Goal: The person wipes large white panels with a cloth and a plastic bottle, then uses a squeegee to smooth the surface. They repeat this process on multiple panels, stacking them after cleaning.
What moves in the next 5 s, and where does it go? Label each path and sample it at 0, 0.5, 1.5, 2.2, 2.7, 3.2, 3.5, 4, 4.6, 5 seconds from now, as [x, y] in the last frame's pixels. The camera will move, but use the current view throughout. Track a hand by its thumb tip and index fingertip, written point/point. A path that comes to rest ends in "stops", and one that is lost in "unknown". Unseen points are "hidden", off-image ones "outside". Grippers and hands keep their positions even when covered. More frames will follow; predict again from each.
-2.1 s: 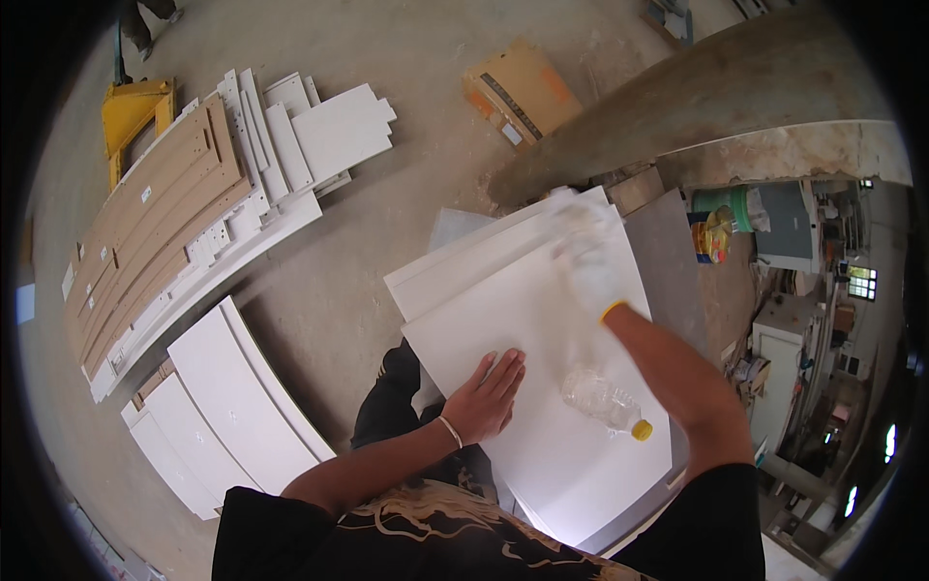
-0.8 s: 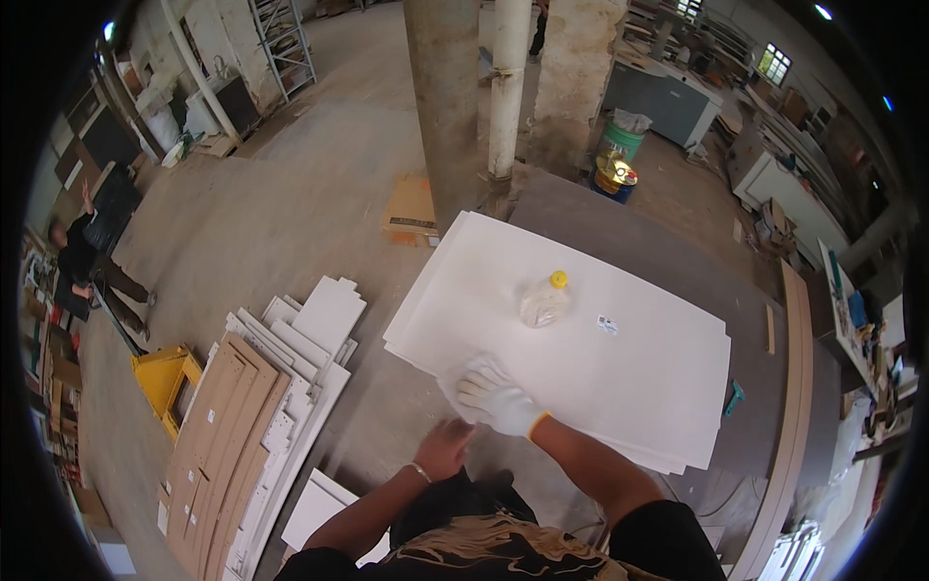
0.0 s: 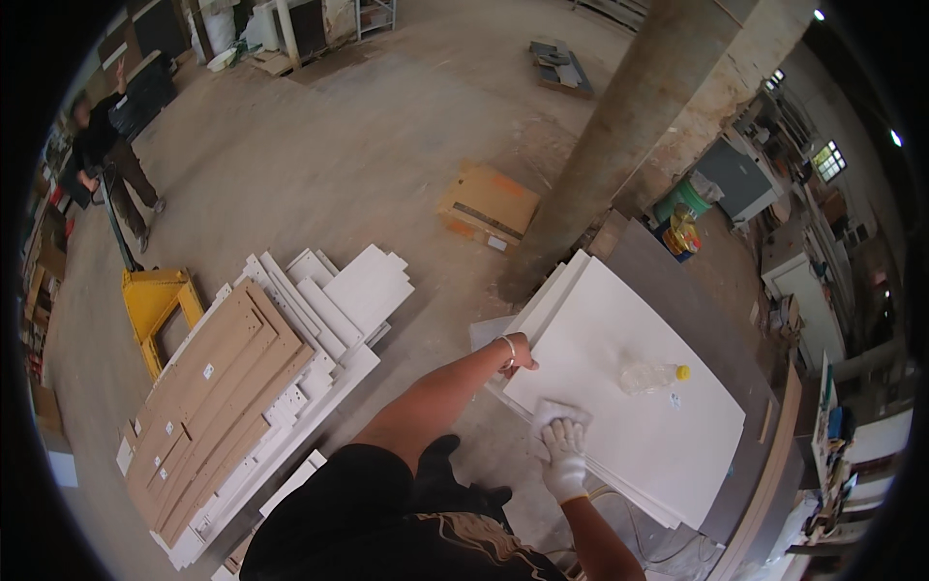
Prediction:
white wiping cloth: [560, 426] [567, 428] [512, 386] [563, 430] [537, 409] [646, 490] [652, 501] [679, 501] [712, 466] [687, 509]
left hand: [537, 370]/[515, 367] [543, 371]/[520, 371] [518, 359]/[501, 355] [501, 342]/[485, 341] [487, 331]/[476, 330] [552, 378]/[570, 366] [646, 417]/[659, 407] [645, 424]/[660, 412] [645, 435]/[664, 422] [647, 437]/[664, 426]
right hand: [530, 450]/[537, 423] [545, 460]/[549, 430] [491, 409]/[500, 385] [538, 440]/[553, 426] [507, 420]/[531, 401] [633, 489]/[647, 482] [640, 503]/[654, 491] [668, 499]/[680, 491] [698, 470]/[710, 461] [675, 506]/[692, 496]

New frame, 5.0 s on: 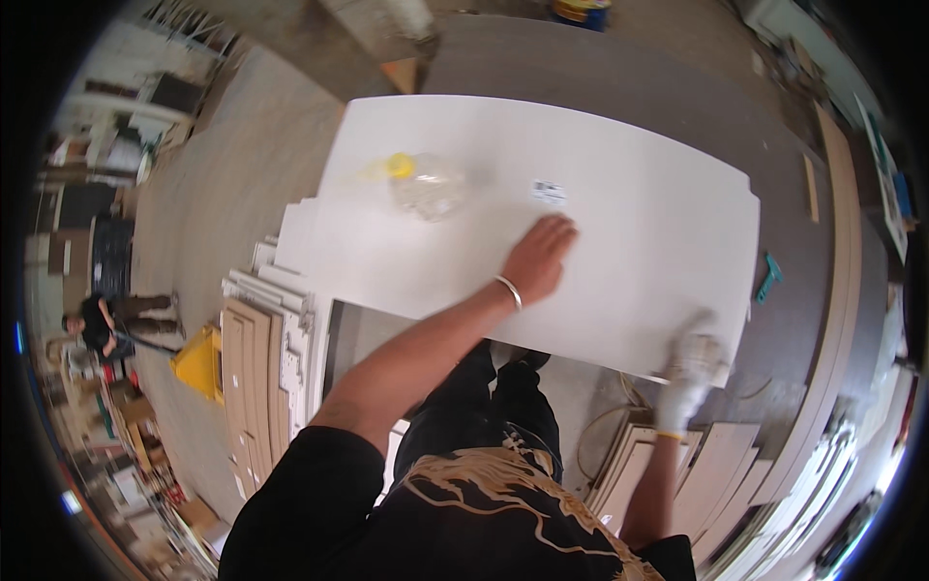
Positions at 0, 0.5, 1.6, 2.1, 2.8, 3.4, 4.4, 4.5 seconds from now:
white wiping cloth: [698, 353] [519, 296] [479, 307] [710, 438] [702, 447] [648, 427] [618, 466] [624, 459]
clear plastic bottle with yellow cap: [425, 184] [441, 180] [582, 261] [770, 338] [766, 347] stops
large white panel with two round holes: [537, 225] [537, 225] [537, 225] [537, 225] [537, 225] [543, 210] [558, 255] [557, 260]
left hand: [555, 257]/[574, 233] [479, 201]/[427, 147] [580, 280]/[565, 248] [758, 344]/[758, 322] [629, 377]/[653, 352] [487, 311]/[496, 266] [470, 354]/[492, 318] [471, 362]/[491, 324]
right hand: [673, 351]/[703, 330] [501, 332]/[502, 301] [481, 336]/[472, 313] [709, 451]/[714, 439] [718, 459]/[708, 443] [658, 441]/[659, 427] [629, 474]/[629, 463] [635, 468]/[634, 458]

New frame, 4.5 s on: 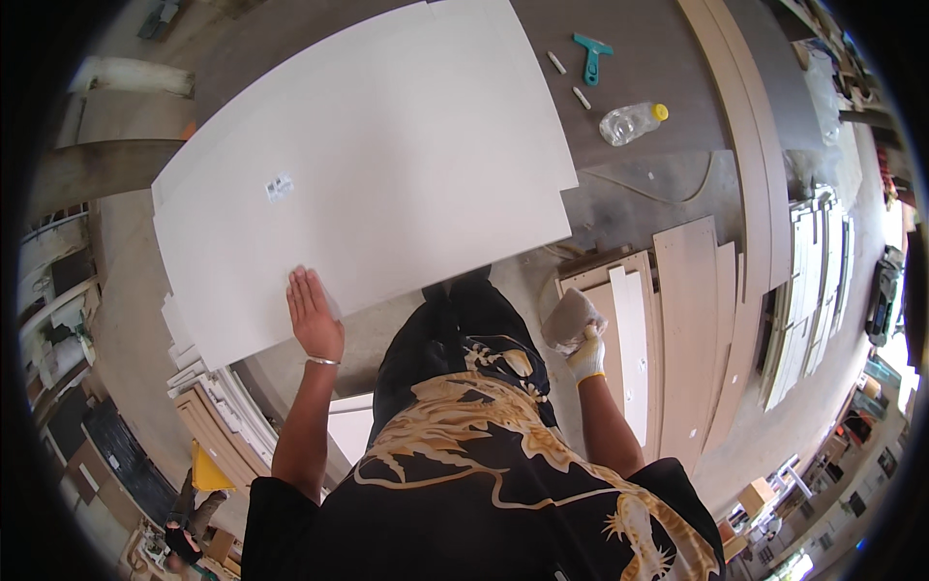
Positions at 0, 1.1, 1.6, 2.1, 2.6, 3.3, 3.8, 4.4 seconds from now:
white wiping cloth: [570, 320] [529, 417] [563, 389] [499, 231] [568, 170] [505, 13] [544, 117] [535, 79]
large white panel with two round holes: [359, 177] [335, 89] [362, 139] stops
left hand: [325, 313]/[309, 271] [223, 8]/[214, 34] [210, 29]/[199, 19] [340, 162]/[338, 126] [345, 173]/[340, 132] [340, 184]/[335, 140] [333, 180]/[331, 134] [332, 166]/[332, 123]
right hand: [587, 323]/[583, 313] [544, 429]/[540, 417] [576, 407]/[576, 392] [474, 270]/[483, 247] [532, 199]/[560, 168] [478, 33]/[487, 16] [513, 137]/[538, 105] [503, 92]/[527, 72]

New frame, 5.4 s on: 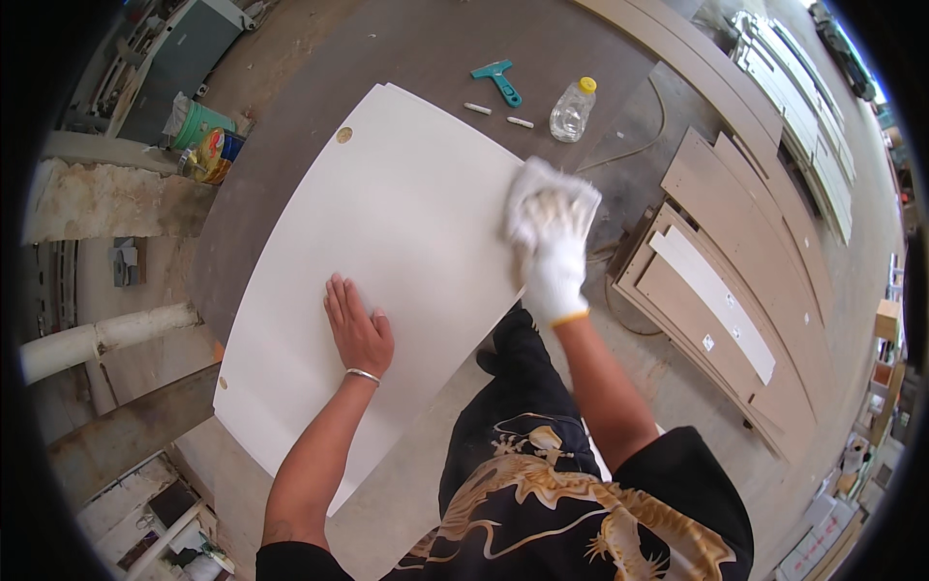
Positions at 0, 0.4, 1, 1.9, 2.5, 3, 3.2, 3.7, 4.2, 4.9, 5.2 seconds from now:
white wiping cloth: [550, 203] [527, 256] [441, 112] [346, 139] [226, 378] [216, 371] [250, 383] [224, 386] [253, 416] [277, 446] [223, 374]
right hand: [524, 228]/[529, 201] [517, 284]/[505, 262] [448, 144]/[433, 115] [359, 158]/[340, 146] [230, 386]/[222, 385] [230, 385]/[236, 385] [251, 385]/[242, 391] [234, 390]/[229, 386] [262, 421]/[254, 428] [292, 447]/[282, 453] [232, 373]/[223, 372]

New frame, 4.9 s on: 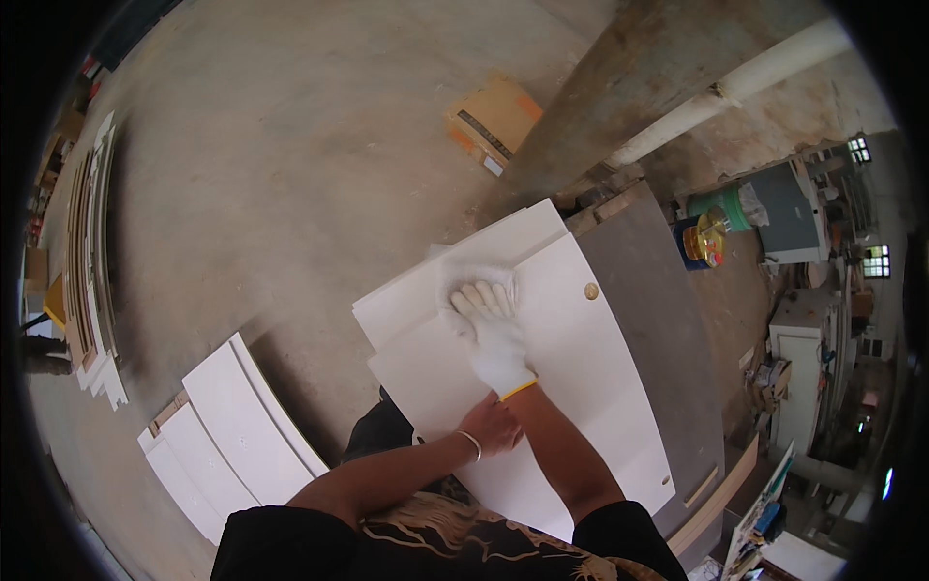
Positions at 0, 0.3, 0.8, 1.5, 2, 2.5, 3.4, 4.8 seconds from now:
white wiping cloth: [475, 289] [569, 222] [541, 276] [435, 316] [427, 325] [497, 258] [451, 380] [481, 462]
left hand: [504, 444]/[518, 418] [526, 432]/[541, 399] [533, 433]/[547, 402] [496, 442]/[512, 407] [501, 424]/[513, 396] [482, 445]/[496, 420] [436, 339]/[450, 325] [501, 368]/[532, 371]
right hand: [468, 317]/[461, 287] [567, 241]/[571, 220] [477, 333]/[473, 304] [432, 335]/[429, 317] [419, 359]/[407, 334] [482, 287]/[474, 253] [414, 400]/[429, 373] [451, 444]/[466, 437]

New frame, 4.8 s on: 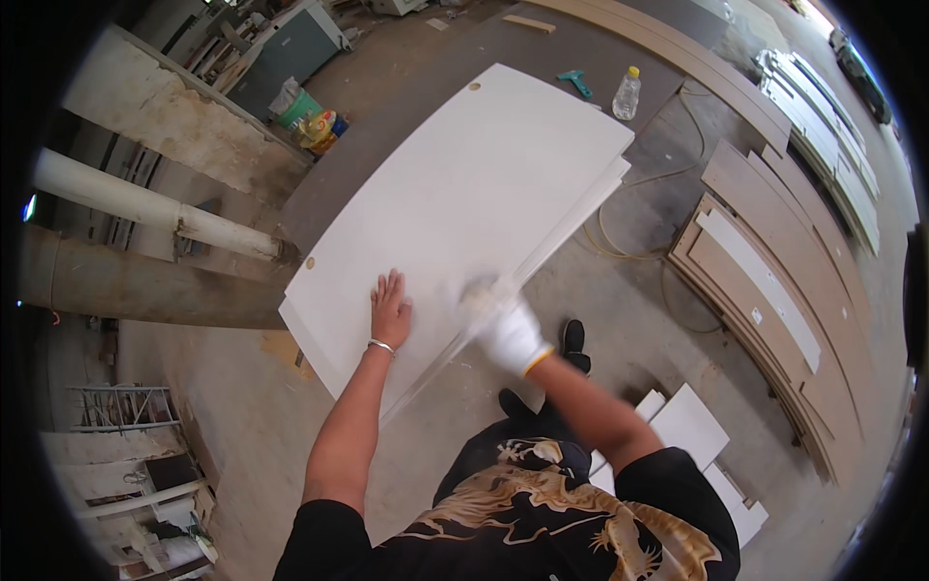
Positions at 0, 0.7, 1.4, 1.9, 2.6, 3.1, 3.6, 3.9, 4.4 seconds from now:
white wiping cloth: [485, 298] [450, 368] [510, 292] [465, 328] [626, 135] [506, 172] [621, 141] [519, 80] [510, 177]
left hand: [406, 303]/[401, 276] [434, 256]/[431, 230] [440, 254]/[435, 226] [434, 263]/[428, 233] [429, 275]/[420, 246] [422, 287]/[415, 255] [436, 304]/[426, 272] [442, 303]/[432, 279] [535, 296]/[499, 263]
right hand: [469, 334]/[455, 322] [458, 385]/[442, 367] [507, 321]/[496, 300] [470, 358]/[453, 332] [612, 158]/[609, 142] [504, 196]/[498, 177] [615, 167]/[611, 141] [524, 98]/[516, 83] [530, 200]/[514, 190]

